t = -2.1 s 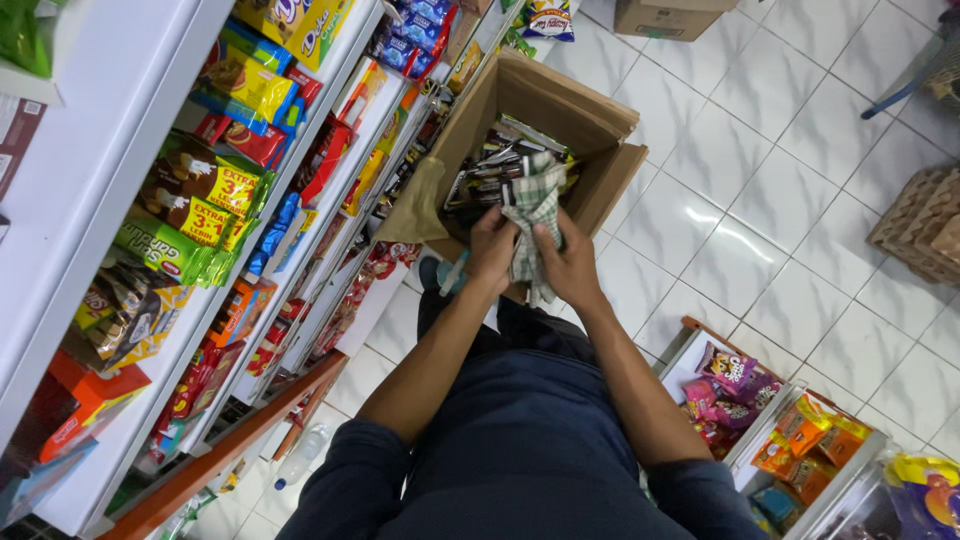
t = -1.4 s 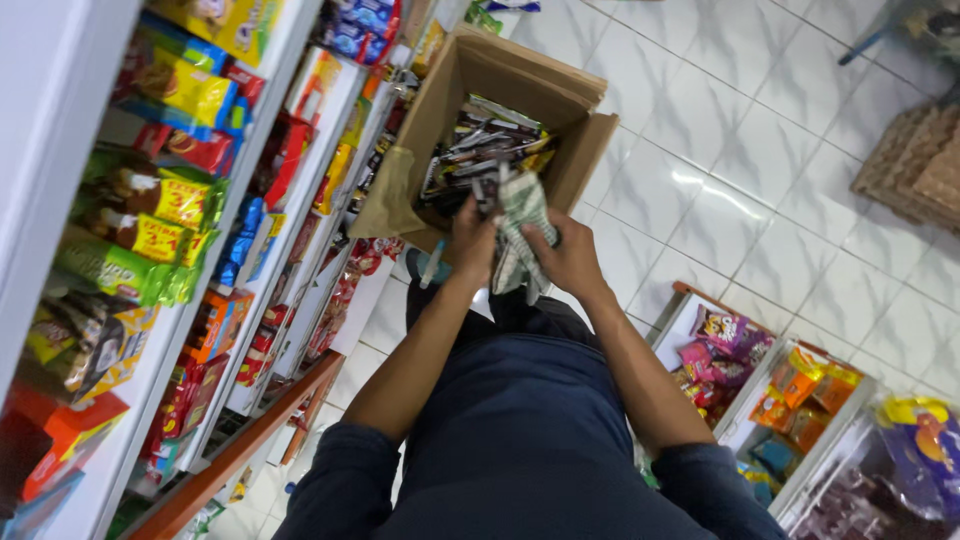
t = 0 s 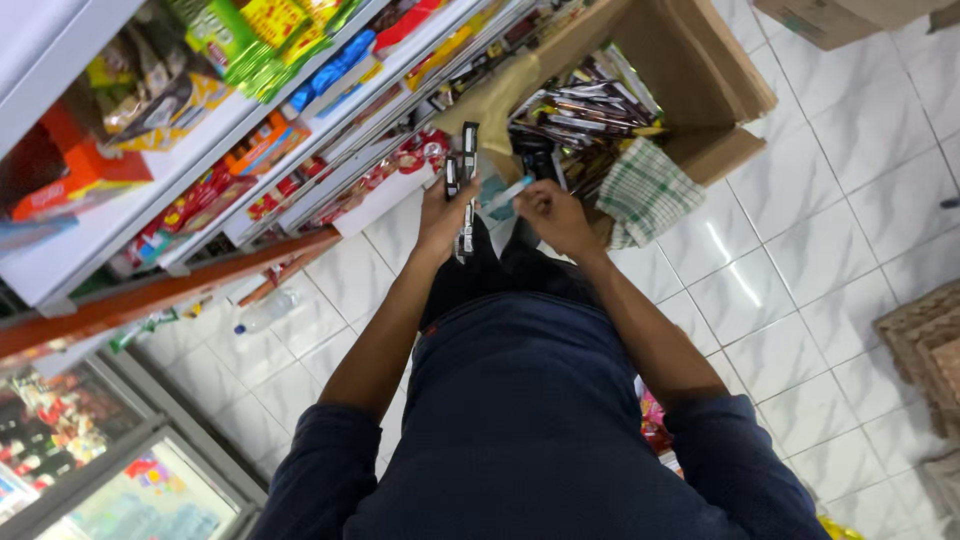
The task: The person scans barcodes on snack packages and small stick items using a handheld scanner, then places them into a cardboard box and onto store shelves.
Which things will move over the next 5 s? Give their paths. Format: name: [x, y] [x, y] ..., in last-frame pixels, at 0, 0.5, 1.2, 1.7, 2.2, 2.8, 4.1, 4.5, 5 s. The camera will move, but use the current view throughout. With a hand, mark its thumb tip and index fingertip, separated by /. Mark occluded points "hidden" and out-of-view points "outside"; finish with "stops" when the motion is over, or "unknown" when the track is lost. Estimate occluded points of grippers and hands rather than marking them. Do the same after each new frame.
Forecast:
black handheld barcode scanner: [537, 158] [537, 158] [558, 155] [552, 148] [554, 139] [629, 237] [584, 234] [581, 236] [603, 225]
bunch of black and white snack sticks: [463, 186] [483, 170] [519, 135] [519, 133] [514, 140] [523, 155] [501, 155] [500, 154] [519, 168]
left hand: [479, 178]/[477, 177] [492, 162]/[492, 164] [532, 125]/[533, 133] [531, 122]/[533, 132] [528, 126]/[532, 134] [538, 149]/[543, 134] [502, 150]/[502, 128] [505, 149]/[504, 132] [531, 155]/[527, 131]
right hand: [515, 203]/[522, 196] [531, 179]/[529, 183] [531, 170]/[547, 154] [518, 169]/[542, 159] [519, 149]/[534, 145] [562, 223]/[583, 181] [555, 239]/[559, 237] [548, 239]/[557, 234] [560, 231]/[572, 220]

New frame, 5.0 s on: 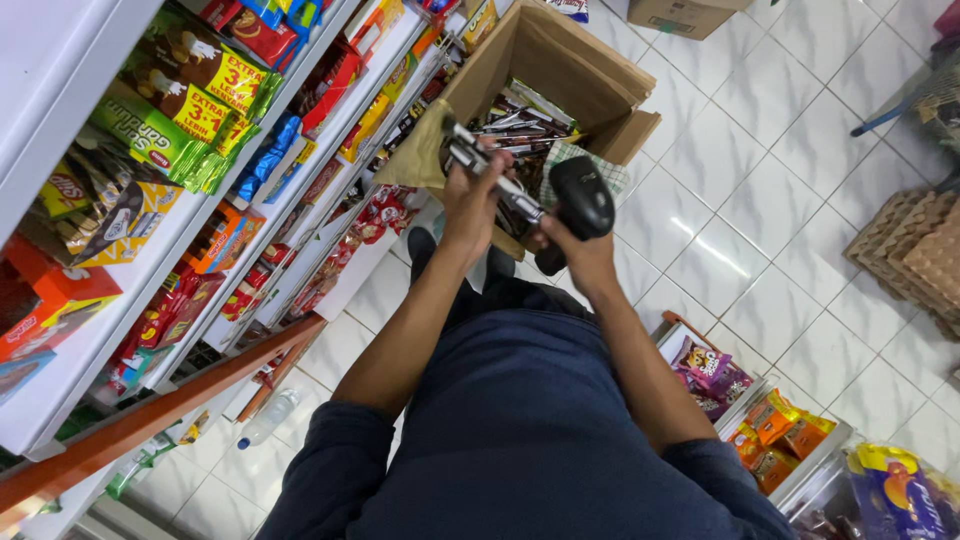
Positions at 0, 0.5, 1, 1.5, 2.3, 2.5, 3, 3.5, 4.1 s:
black handheld barcode scanner: [579, 202] [615, 184] [601, 180] [564, 208] [544, 170] [519, 178] [528, 109] outside outside
bunch of black and white snack sticks: [489, 175] [505, 176] [498, 175] [465, 167] [452, 167] [416, 161] [356, 60] outside hidden
left hand: [497, 161]/[487, 143] [516, 173]/[515, 158] [535, 191]/[531, 164] [506, 174]/[494, 149] [492, 174]/[485, 144] [447, 158]/[447, 133] [418, 66]/[411, 44] outside outside
right hand: [542, 221]/[550, 209] [576, 198]/[591, 180] [565, 201]/[573, 187] [541, 233]/[545, 229] [512, 204]/[521, 185] [493, 211]/[495, 183] [470, 135]/[495, 107] outside outside

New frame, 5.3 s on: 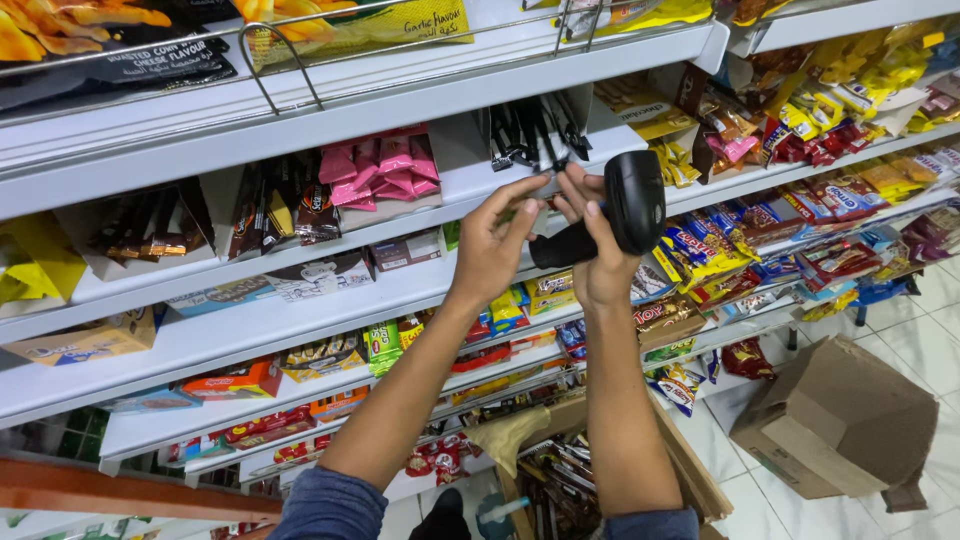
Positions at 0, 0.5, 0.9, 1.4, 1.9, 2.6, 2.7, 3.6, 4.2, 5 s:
black handheld barcode scanner: [627, 207] [630, 195] [619, 174] [612, 167] [673, 255] [656, 495] [651, 491] [630, 452] [613, 420] [614, 423]
bunch of black and white snack sticks: [550, 143] [555, 133] [555, 133] [542, 142] [581, 164] hidden hidden hidden hidden hidden
small white display carton of black snack sticks: [533, 131] [533, 131] [530, 135] [527, 143] [556, 155] hidden hidden hidden hidden hidden
left hand: [532, 209]/[541, 190] [514, 216]/[510, 188] [523, 213]/[468, 151] [530, 204]/[482, 140] [553, 285]/[556, 256] [583, 439]/[578, 434] [583, 447]/[580, 441] [609, 410]/[620, 382] [613, 403]/[619, 379] [614, 400]/[620, 380]
right hand: [590, 208]/[594, 182] [589, 198]/[607, 168] [584, 182]/[589, 161] [573, 182]/[584, 157] [631, 254]/[645, 231] [637, 488]/[635, 484] [630, 488]/[628, 485] [618, 443]/[616, 448] [605, 414]/[608, 438] [596, 412]/[601, 421]

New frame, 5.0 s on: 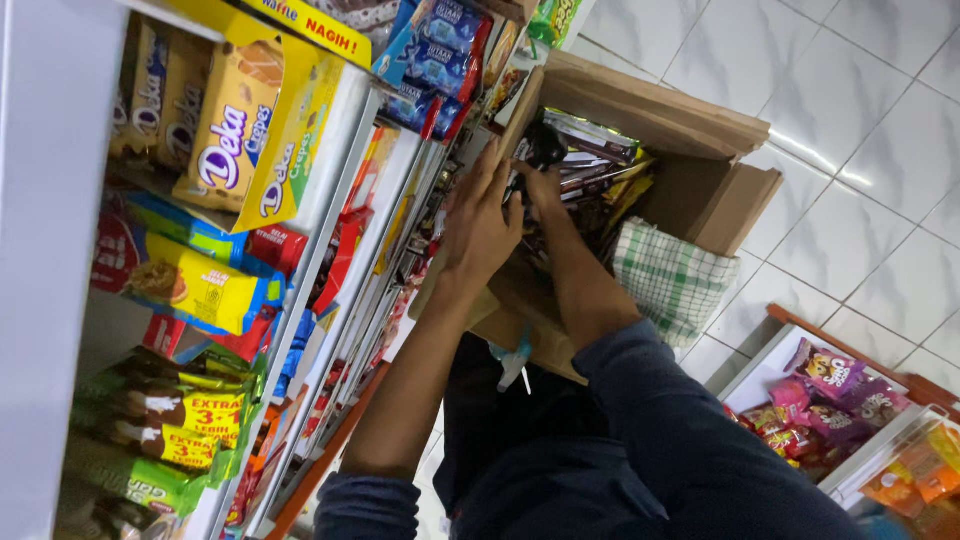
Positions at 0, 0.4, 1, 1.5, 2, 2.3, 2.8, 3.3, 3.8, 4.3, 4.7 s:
black handheld barcode scanner: [540, 148] [560, 154] [581, 167] [631, 288] [641, 370] [600, 380] [571, 395] [563, 398] [562, 420] [614, 408] [634, 356]
bunch of black and white snack sticks: hidden [535, 162] [543, 190] [568, 302] [571, 388] [545, 405] [521, 420] [487, 417] [481, 423] [505, 425] [520, 392]
left hand: [515, 195]/[504, 157] [514, 197]/[502, 156] [518, 233]/[514, 206] [549, 283]/[547, 255] [520, 380]/[540, 349] [530, 408]/[531, 378] [517, 429]/[516, 401] [486, 421]/[488, 389] [505, 433]/[509, 411] [540, 434]/[530, 407] [563, 412]/[549, 373]
right hand: [514, 159]/[526, 157] [525, 169]/[544, 157] [538, 189]/[551, 177] [589, 326]/[608, 297] [596, 412]/[609, 380] [557, 419]/[566, 391] [534, 437]/[539, 393] [529, 432]/[534, 398] [531, 445]/[533, 419] [555, 431]/[567, 400] [569, 386]/[584, 360]

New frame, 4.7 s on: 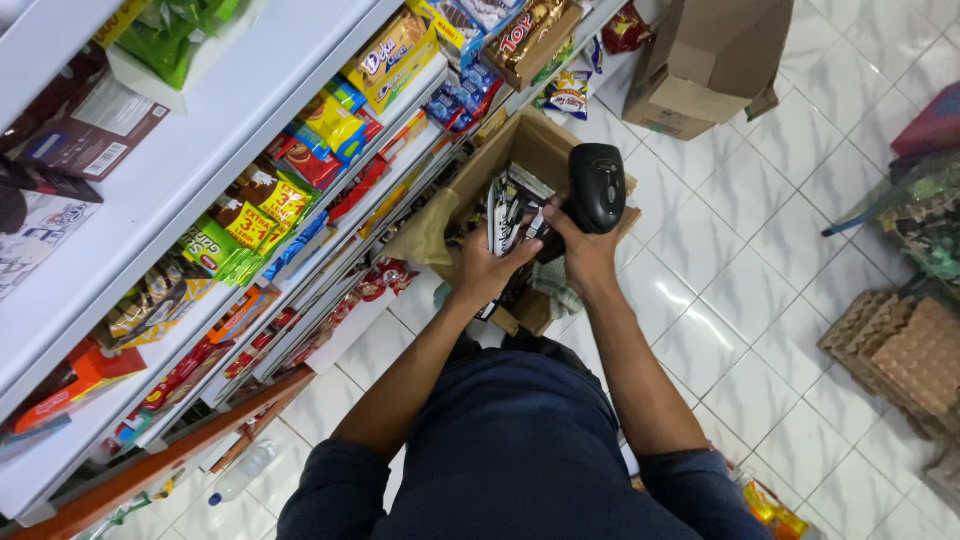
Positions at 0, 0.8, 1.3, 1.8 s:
black handheld barcode scanner: [594, 191] [584, 153] [591, 152] [600, 160]
bunch of black and white snack sticks: [510, 225] [516, 207] [521, 207] [528, 215]
left hand: [537, 244]/[531, 223] [530, 216]/[520, 198] [538, 216]/[534, 198] [542, 219]/[539, 198]
right hand: [548, 214]/[561, 198] [546, 181]/[555, 164] [552, 181]/[561, 166] [562, 188]/[568, 174]

